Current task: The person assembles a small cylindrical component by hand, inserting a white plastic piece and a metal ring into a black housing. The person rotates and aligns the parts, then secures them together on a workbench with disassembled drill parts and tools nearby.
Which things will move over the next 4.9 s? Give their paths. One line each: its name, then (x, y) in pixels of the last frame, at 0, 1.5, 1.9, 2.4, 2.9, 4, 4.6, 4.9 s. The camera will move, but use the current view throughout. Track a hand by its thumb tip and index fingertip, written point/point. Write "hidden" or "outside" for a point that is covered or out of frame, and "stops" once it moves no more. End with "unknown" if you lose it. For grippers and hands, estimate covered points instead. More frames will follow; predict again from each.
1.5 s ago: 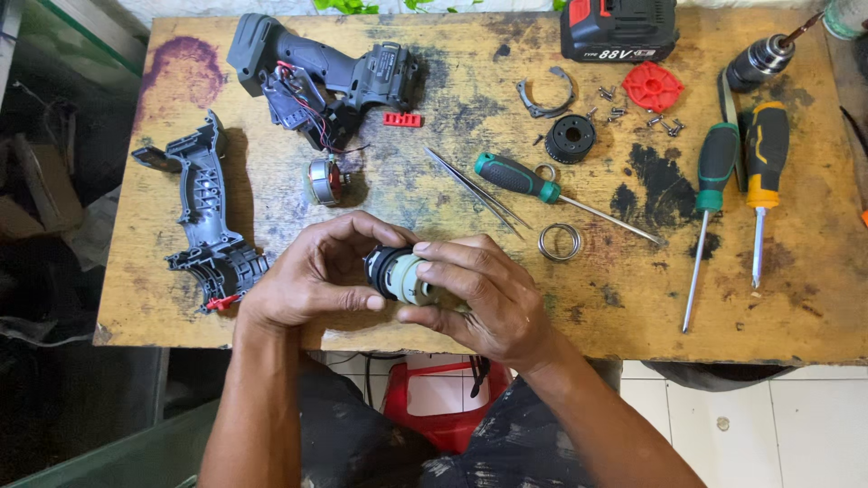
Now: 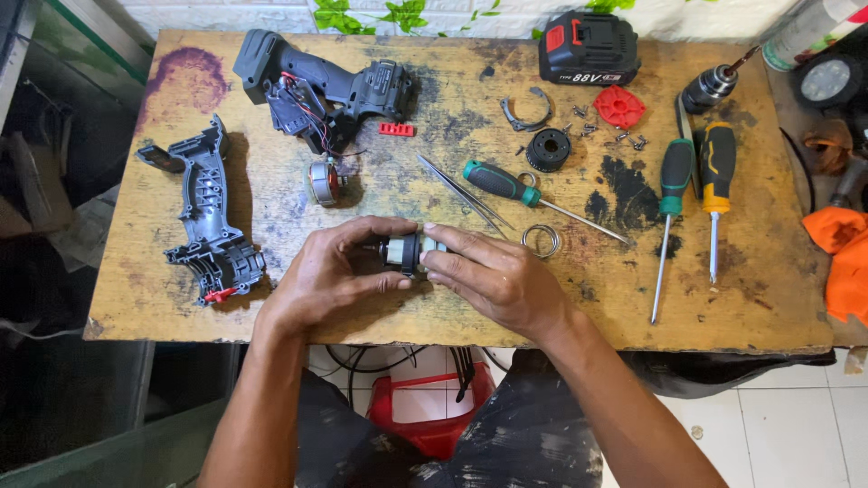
white and black cylindrical gearbox assembly: (410, 253) (423, 240) (426, 237) (420, 237) (413, 238) stops
left hand: (413, 288)/(415, 230) (414, 264)/(429, 211) (418, 259)/(418, 220) (406, 244)/(404, 224) (425, 269)/(398, 241) (418, 267)/(399, 241) (430, 270)/(410, 244) (434, 268)/(409, 242)
right hand: (435, 274)/(421, 260) (432, 267)/(433, 228) (429, 268)/(435, 224) (436, 236)/(427, 220) (434, 235)/(432, 221) (429, 233)/(435, 233) (415, 244)/(434, 236) (414, 243)/(435, 227)

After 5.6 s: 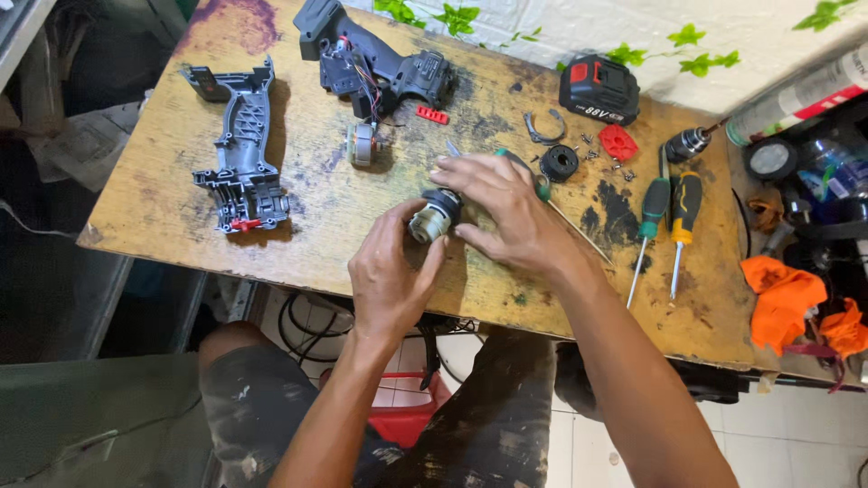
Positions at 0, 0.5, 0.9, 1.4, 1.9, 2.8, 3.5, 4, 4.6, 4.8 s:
left hand: (441, 239)/(422, 202) (427, 235)/(405, 196) (432, 239)/(406, 202) (441, 239)/(413, 201) (440, 243)/(414, 211) (442, 244)/(417, 215) (446, 245)/(419, 211) (429, 228)/(420, 197) (431, 225)/(414, 212) (433, 223)/(413, 211)
right hand: (456, 226)/(434, 177) (437, 245)/(424, 188) (434, 248)/(434, 192) (435, 253)/(437, 197) (440, 255)/(443, 202) (445, 261)/(445, 206) (445, 259)/(445, 206) (438, 245)/(440, 194) (431, 244)/(431, 202) (429, 244)/(431, 201)

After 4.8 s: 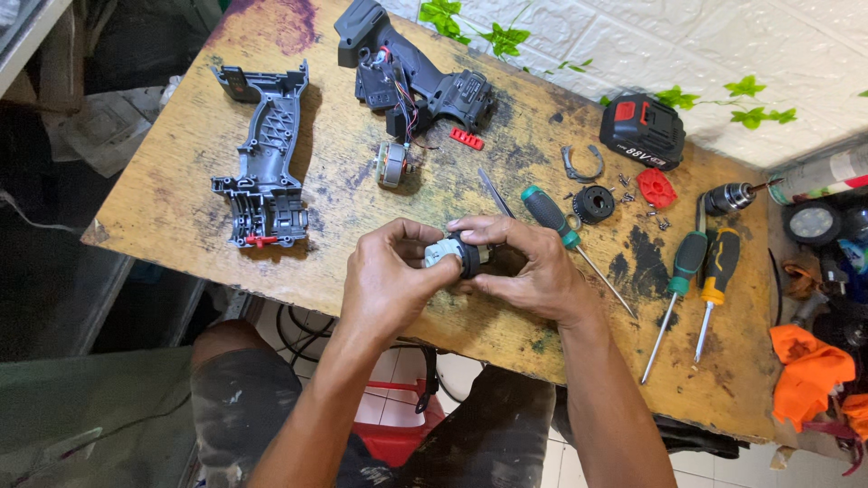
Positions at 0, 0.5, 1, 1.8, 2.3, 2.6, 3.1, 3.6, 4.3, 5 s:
white and black cylindrical gearbox assembly: (456, 255) (457, 256) (463, 260) (463, 259) (465, 257) (466, 254) (476, 249) (481, 251) (472, 230) (462, 229)
left hand: (459, 262)/(437, 243) (460, 261)/(441, 244) (465, 264)/(445, 246) (465, 262)/(445, 244) (476, 274)/(453, 242) (468, 265)/(449, 230) (496, 280)/(461, 215) (485, 243)/(469, 206) (476, 265)/(453, 205) (481, 245)/(455, 195)
right hand: (451, 283)/(460, 239) (453, 284)/(461, 242) (462, 284)/(469, 242) (466, 281)/(470, 244) (465, 282)/(470, 241) (461, 282)/(469, 235) (468, 272)/(479, 229) (470, 258)/(478, 226) (461, 258)/(485, 197) (470, 242)/(482, 206)

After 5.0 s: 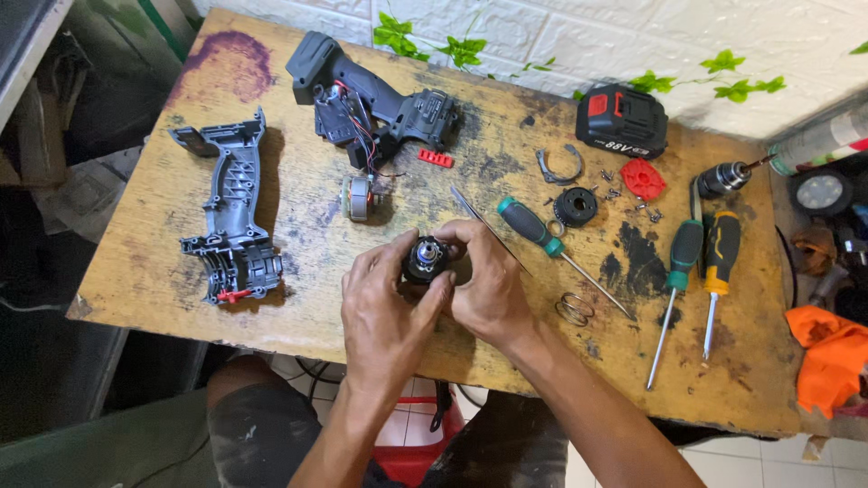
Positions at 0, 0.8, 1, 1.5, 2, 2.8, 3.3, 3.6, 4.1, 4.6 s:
white and black cylindrical gearbox assembly: (425, 260) (423, 268) (429, 273) (422, 276) stops
thin notched metal ring: hidden hidden hidden hidden hidden hidden hidden (469, 265) (422, 274) (420, 272)
left hand: (445, 275)/(412, 228) (432, 292)/(420, 238) (419, 301)/(423, 242) (423, 297)/(417, 247) (443, 310)/(421, 248) (429, 300)/(419, 248) (442, 306)/(418, 251) (445, 309)/(423, 251) (444, 299)/(422, 248) (445, 300)/(422, 248)
right hand: (438, 270)/(442, 234) (449, 320)/(461, 275) (422, 309)/(450, 250) (409, 296)/(449, 274) (420, 307)/(428, 242) (400, 290)/(413, 241) (471, 254)/(483, 223) (461, 278)/(463, 252) (430, 282)/(413, 259) (422, 280)/(422, 268)

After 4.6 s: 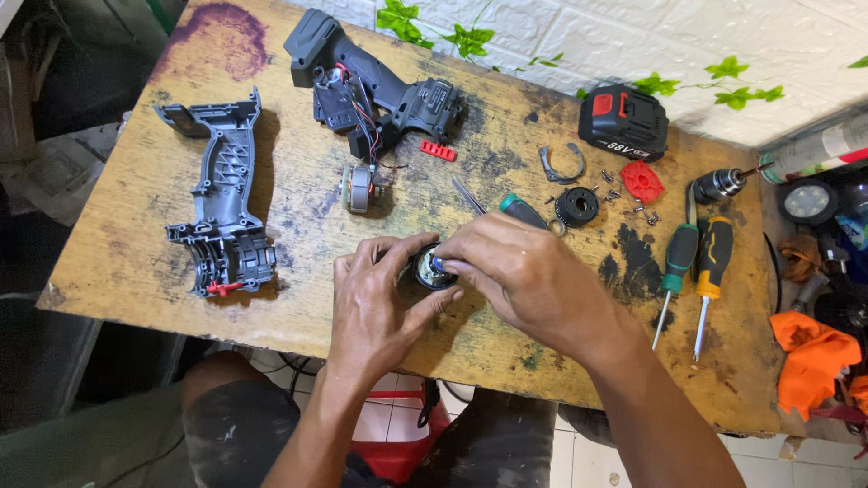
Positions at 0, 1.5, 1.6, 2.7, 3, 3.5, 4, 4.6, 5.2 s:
right hand: (442, 272)/(441, 260) (452, 269)/(439, 257) (448, 270)/(440, 258) (447, 259)/(442, 251) (439, 262)/(456, 258) (457, 260)/(438, 250) (440, 257)/(440, 252) (445, 260)/(440, 249) (452, 266)/(440, 251)

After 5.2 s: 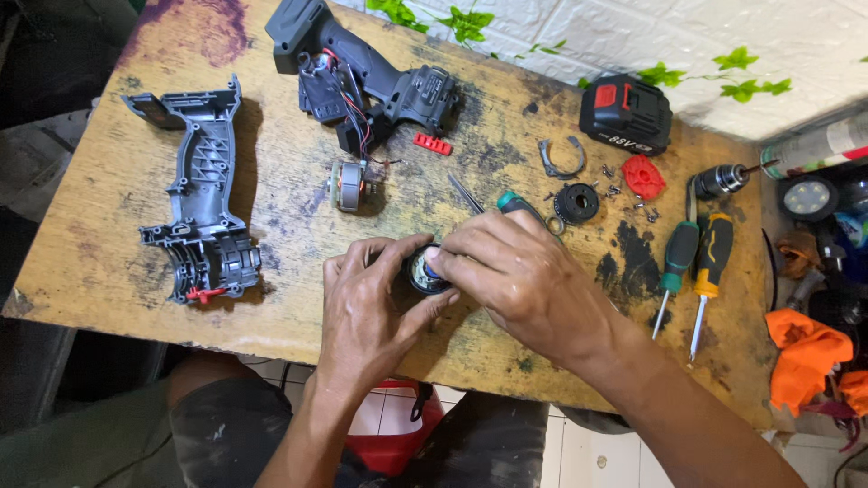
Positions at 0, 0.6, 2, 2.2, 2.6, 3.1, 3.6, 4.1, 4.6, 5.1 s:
white and black cylindrical gearbox assembly: (427, 271) (429, 274) (437, 280) (443, 275) (441, 261) (441, 260) (445, 262) (442, 271) stops
thin notched metal ring: (431, 268) (433, 270) (480, 255) stops
left hand: (453, 295)/(429, 240) (456, 300)/(427, 241) (443, 278)/(455, 256) (441, 280)/(454, 261) (440, 275)/(453, 261) (431, 265)/(453, 258) (435, 272)/(453, 258) stops
right hand: (448, 275)/(435, 259) (454, 279)/(436, 261) (476, 285)/(448, 269) (422, 326)/(470, 270) (432, 287)/(448, 240) (424, 282)/(447, 235) (425, 317)/(470, 279) (435, 292)/(451, 286) (442, 294)/(454, 288) (443, 294)/(455, 284)

